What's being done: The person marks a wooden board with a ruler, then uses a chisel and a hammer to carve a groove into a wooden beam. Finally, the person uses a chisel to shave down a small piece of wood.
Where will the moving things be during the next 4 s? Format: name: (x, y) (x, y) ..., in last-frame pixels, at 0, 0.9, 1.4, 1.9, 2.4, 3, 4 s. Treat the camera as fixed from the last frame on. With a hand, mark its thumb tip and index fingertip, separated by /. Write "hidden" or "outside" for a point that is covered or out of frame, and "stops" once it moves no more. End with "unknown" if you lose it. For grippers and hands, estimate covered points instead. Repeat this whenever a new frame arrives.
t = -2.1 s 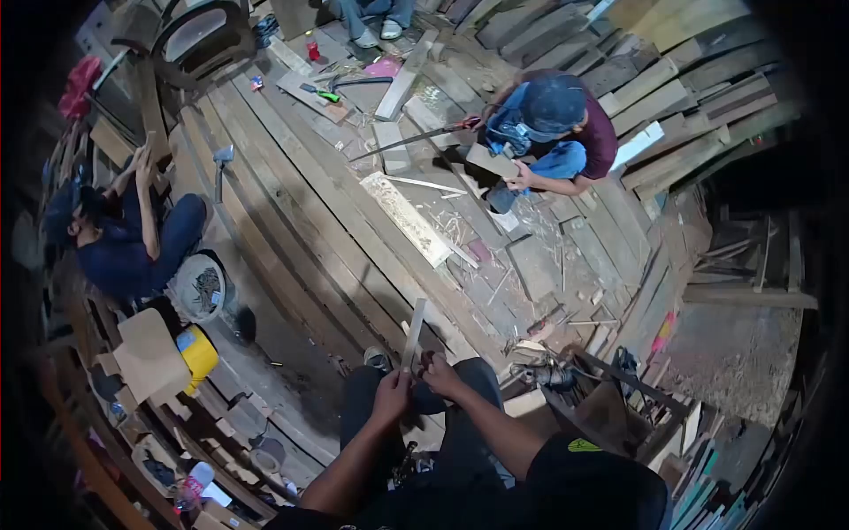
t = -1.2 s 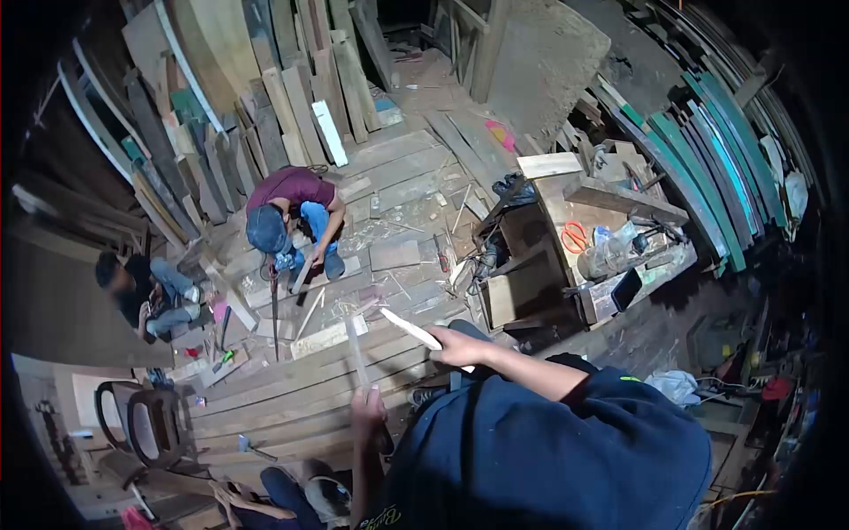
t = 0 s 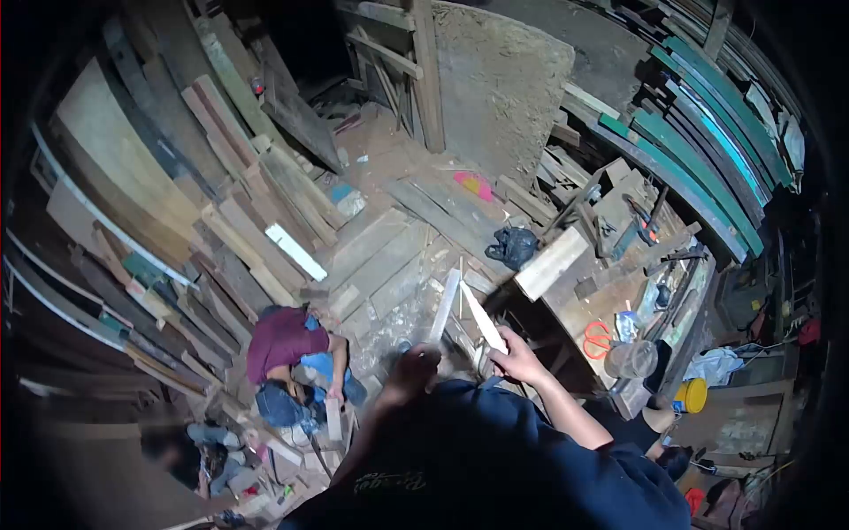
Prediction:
flat metal file with red and black handle: (439, 322) (361, 181) (385, 137) (395, 149) (422, 147) (474, 166) (551, 209)
small tapered piece of pale wood: (484, 322) (395, 173) (424, 158) (447, 219) (459, 220) (542, 254) (549, 238)
left hand: (436, 356)/(437, 359) (347, 205)/(349, 210) (375, 158)/(372, 165) (386, 162)/(384, 163) (411, 143)/(419, 141) (459, 172)/(459, 170) (539, 194)/(529, 200)
right hand: (485, 350)/(485, 337) (388, 186)/(393, 186) (416, 163)/(423, 167) (436, 221)/(451, 224) (450, 225)/(455, 236) (535, 263)/(547, 269) (547, 238)/(536, 240)

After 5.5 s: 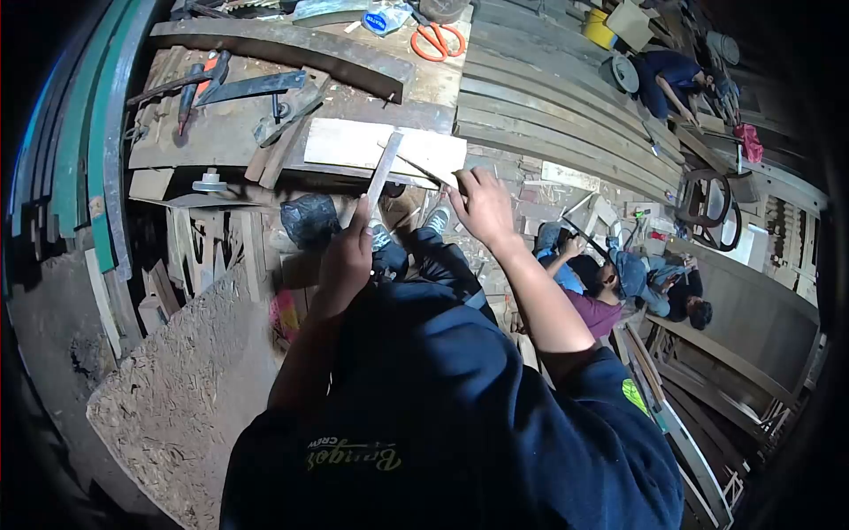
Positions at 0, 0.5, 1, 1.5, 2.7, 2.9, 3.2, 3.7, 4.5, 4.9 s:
flat metal file with red and black handle: (375, 185) (382, 175) (398, 160) (402, 155) (389, 162) (393, 159) (393, 148) (391, 150) (381, 194) (384, 177)
small tapered piece of pale wood: (427, 174) (411, 156) (413, 147) (414, 151) (411, 153) (410, 154) (409, 154) (409, 156) stops
left hand: (369, 230)/(366, 195) (369, 219)/(369, 191) (391, 201)/(386, 175) (393, 198)/(392, 166) (379, 209)/(377, 177) (386, 205)/(387, 169) (387, 187)/(386, 153) (385, 191)/(383, 155) (375, 238)/(371, 200) (378, 215)/(374, 181)
right hand: (451, 190)/(458, 176) (422, 161)/(427, 144) (423, 152)/(432, 144) (423, 155)/(432, 147) (422, 157)/(428, 147) (422, 160)/(429, 149) (421, 158)/(428, 149) (421, 161)/(426, 149) stops

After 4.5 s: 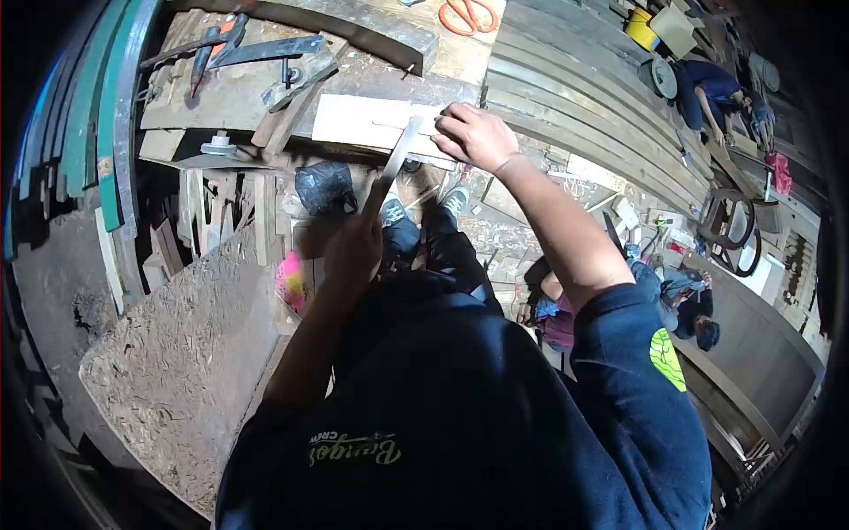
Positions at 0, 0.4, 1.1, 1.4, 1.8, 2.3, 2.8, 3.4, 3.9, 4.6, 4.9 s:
flat metal file with red and black handle: (390, 170) (395, 152) (397, 160) (397, 159) (401, 154) (397, 163) (394, 175) (384, 142) (377, 148) (379, 154) (381, 175)
small tapered piece of pale wood: (424, 134) (424, 138) (436, 148) (433, 146) (433, 144) (432, 140) (434, 140) (434, 143) (436, 144) (426, 160) (427, 159)
left hand: (379, 215)/(379, 176) (385, 192)/(385, 156) (384, 202)/(384, 165) (386, 204)/(386, 171) (396, 199)/(388, 166) (385, 203)/(386, 171) (385, 212)/(381, 175) (378, 186)/(373, 152) (376, 186)/(368, 153) (376, 194)/(368, 162) (378, 215)/(371, 179)
right hand: (437, 139)/(444, 128) (436, 145)/(442, 130) (453, 161)/(477, 143) (450, 159)/(474, 144) (446, 153)/(466, 148) (446, 150)/(466, 145) (446, 149)/(466, 144) (445, 152)/(466, 150) (441, 151)/(465, 152) (431, 155)/(450, 192) (431, 153)/(450, 188)

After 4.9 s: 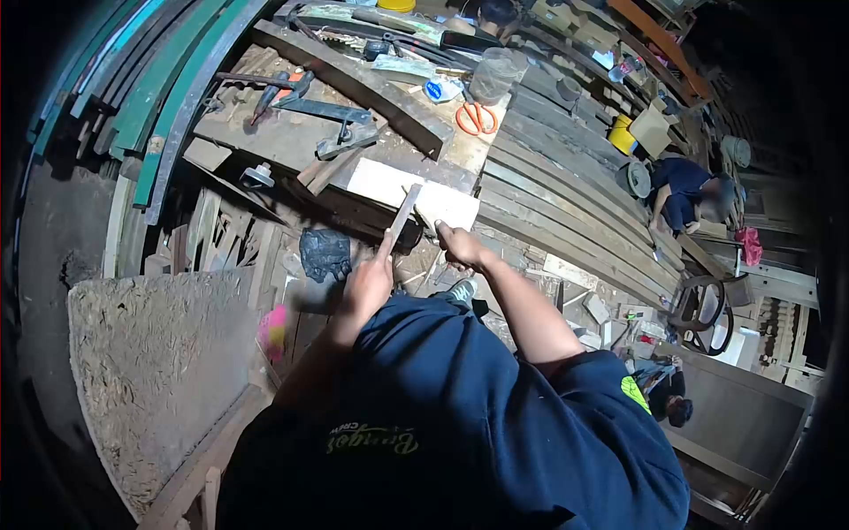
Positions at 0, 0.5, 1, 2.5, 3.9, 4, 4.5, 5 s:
flat metal file with red and black handle: (397, 227) (396, 215) (399, 219) (398, 212) (400, 224) (407, 222) (397, 209) (397, 219)
left hand: (388, 257)/(388, 229) (389, 243)/(389, 216) (389, 251)/(389, 223) (391, 243)/(390, 217) (391, 256)/(392, 228) (397, 256)/(398, 231) (393, 233)/(392, 210) (391, 250)/(389, 221)
right hand: (436, 219)/(445, 250) (438, 216)/(448, 247) (447, 216)/(446, 243) (445, 245)/(453, 245) (437, 239)/(447, 232) (432, 236)/(448, 233) stops

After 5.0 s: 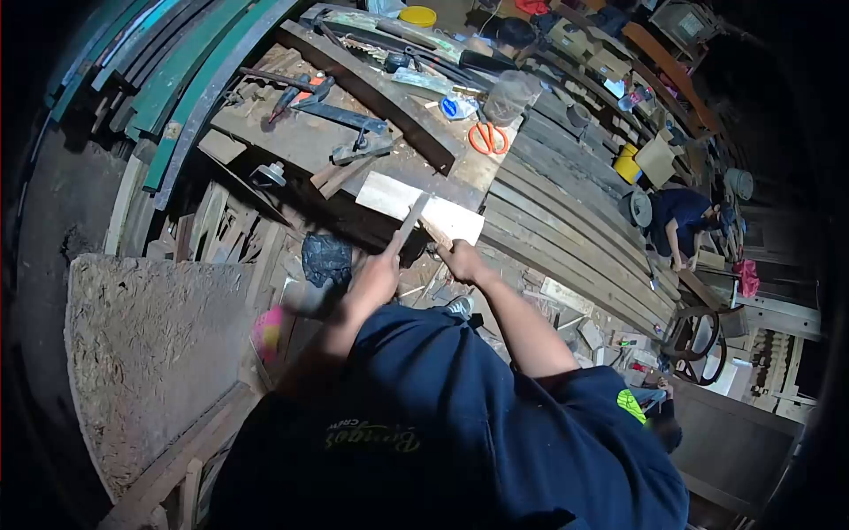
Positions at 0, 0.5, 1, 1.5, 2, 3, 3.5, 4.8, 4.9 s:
flat metal file with red and black handle: (405, 229) (405, 249) (408, 245) (408, 228) (405, 221) (411, 245) (407, 245) (405, 233) (397, 221)
left hand: (396, 258)/(398, 230) (395, 279)/(397, 250) (396, 276)/(398, 249) (401, 255)/(398, 230) (400, 248)/(400, 223) (398, 276)/(399, 247) (395, 275)/(395, 247) (397, 260)/(398, 236) (391, 240)/(391, 214)
right hand: (434, 245)/(453, 250) (435, 246)/(451, 251) (432, 247)/(445, 258) (432, 247)/(445, 251) (433, 245)/(451, 256) (435, 241)/(443, 264) (436, 239)/(444, 260) stops

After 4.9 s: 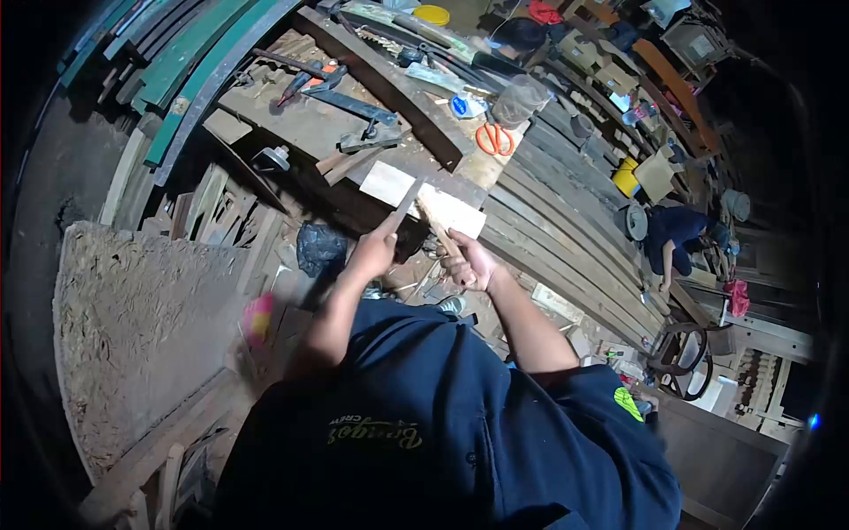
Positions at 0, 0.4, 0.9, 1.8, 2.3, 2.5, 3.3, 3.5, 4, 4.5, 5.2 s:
flat metal file with red and black handle: (399, 213) (371, 232) (426, 205) (411, 190) (411, 190) (411, 190) (411, 190) (411, 190) (411, 190) hidden hidden
small tapered piece of pale wood: (443, 236) (485, 243) (559, 300) (512, 367) (505, 338) (510, 352) (504, 384) (512, 385) (536, 387) (527, 381) (603, 337)
left hand: (393, 231)/(395, 205) (363, 268)/(354, 244) (406, 212)/(419, 198) (360, 308)/(364, 294) (349, 318)/(350, 307) (341, 324)/(343, 314) (403, 295)/(396, 288) (435, 291)/(426, 284) unknown
right hand: (449, 229)/(444, 250) (493, 250)/(482, 247) (546, 308)/(539, 308) (493, 371)/(498, 370) (494, 342)/(498, 340) (498, 353)/(504, 350) (497, 379)/(500, 381) (506, 380)/(510, 381) (532, 381)/(533, 384) (530, 372)/(526, 378) (604, 331)/(602, 333)

